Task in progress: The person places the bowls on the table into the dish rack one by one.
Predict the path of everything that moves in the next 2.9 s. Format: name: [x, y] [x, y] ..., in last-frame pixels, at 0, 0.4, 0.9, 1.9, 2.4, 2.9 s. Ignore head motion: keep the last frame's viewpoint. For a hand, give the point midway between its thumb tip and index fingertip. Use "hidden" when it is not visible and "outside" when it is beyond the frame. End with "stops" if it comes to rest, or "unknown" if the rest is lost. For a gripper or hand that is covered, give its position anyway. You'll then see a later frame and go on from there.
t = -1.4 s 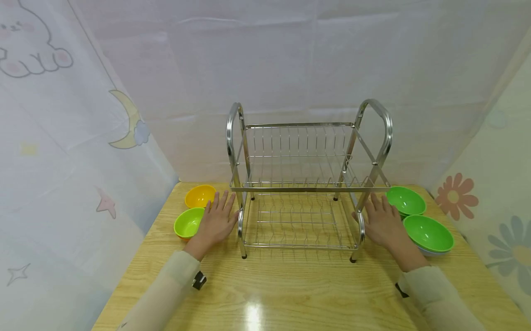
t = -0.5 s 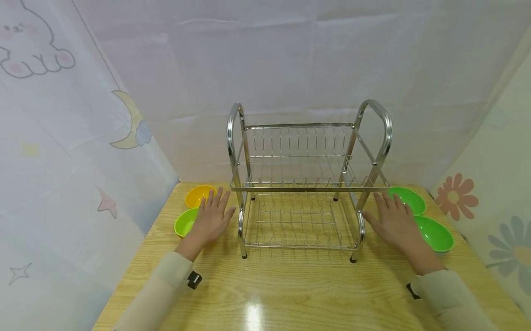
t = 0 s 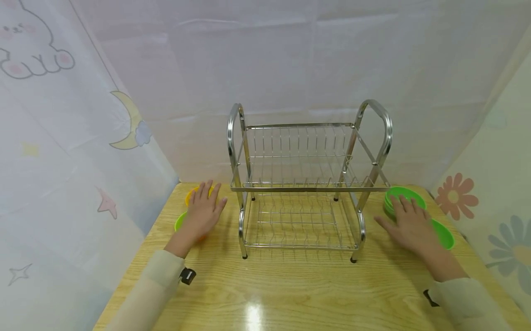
green plastic bowl: [442, 234] [442, 234] [442, 234] [442, 234] [442, 234] [417, 227]
left hand: [227, 191] [220, 181] [219, 167] [221, 121] unknown
right hand: [391, 205] [406, 209] [416, 216] [427, 221] [432, 224] [432, 228]

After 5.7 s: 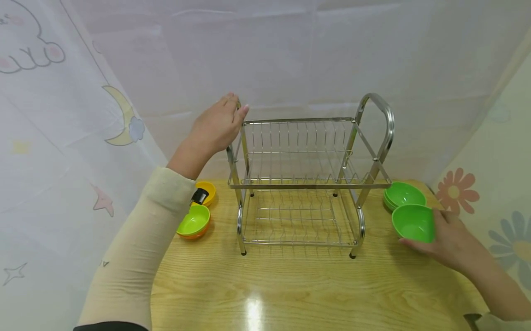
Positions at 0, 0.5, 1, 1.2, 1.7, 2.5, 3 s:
green plastic bowl: [414, 224] [408, 226] [400, 226] [396, 227] [380, 230] [348, 232] [333, 235]
right hand: [424, 224] [418, 228] [410, 228] [406, 228] [390, 230] [355, 231] [341, 235]

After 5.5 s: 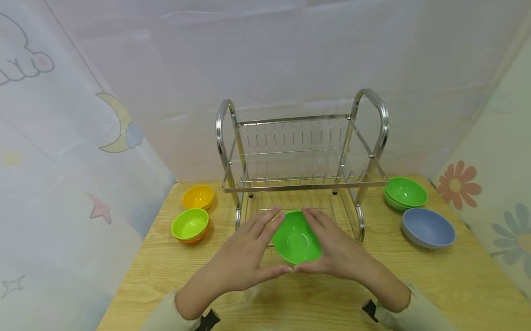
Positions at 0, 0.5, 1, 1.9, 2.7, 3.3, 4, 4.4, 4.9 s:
green plastic bowl: [296, 238] [294, 243] [291, 247] [289, 239] [301, 241] [298, 245] [294, 237] [287, 231] [279, 228]
left hand: [293, 242] [290, 247] [291, 250] [289, 242] [305, 245] [299, 243] [273, 229] [268, 208] [258, 150]
right hand: [303, 239] [300, 243] [297, 249] [300, 237] [309, 226] [300, 232] [295, 224] [289, 218] [279, 214]

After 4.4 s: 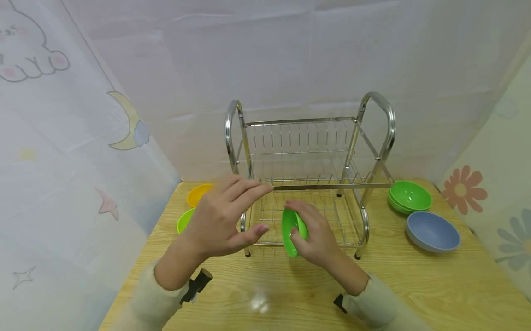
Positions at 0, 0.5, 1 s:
green plastic bowl: [292, 231] [284, 227] [279, 225]
left hand: [276, 206] [267, 149] [260, 121]
right hand: [294, 218] [284, 214] [279, 212]

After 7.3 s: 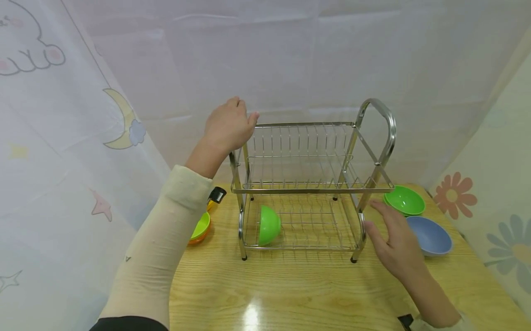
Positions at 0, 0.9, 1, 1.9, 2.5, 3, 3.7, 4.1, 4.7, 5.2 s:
blue plastic bowl: [431, 236] [431, 236] [431, 236] [431, 236] [431, 236] [420, 235] [422, 235] [421, 235] stops

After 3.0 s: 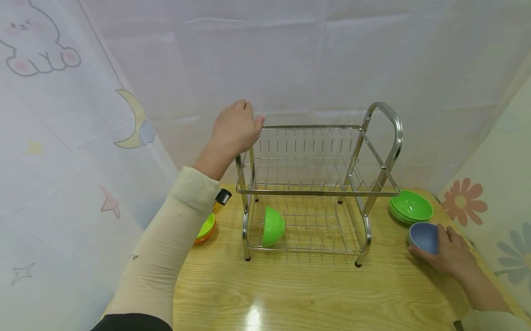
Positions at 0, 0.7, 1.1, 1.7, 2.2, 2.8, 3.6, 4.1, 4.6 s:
blue plastic bowl: [425, 238] [427, 239] [426, 238] [426, 239] [423, 236] [417, 233] [408, 229] [404, 228] [399, 232]
right hand: [435, 235] [439, 243] [440, 241] [440, 242] [436, 239] [429, 236] [418, 232] [413, 232] [406, 233]

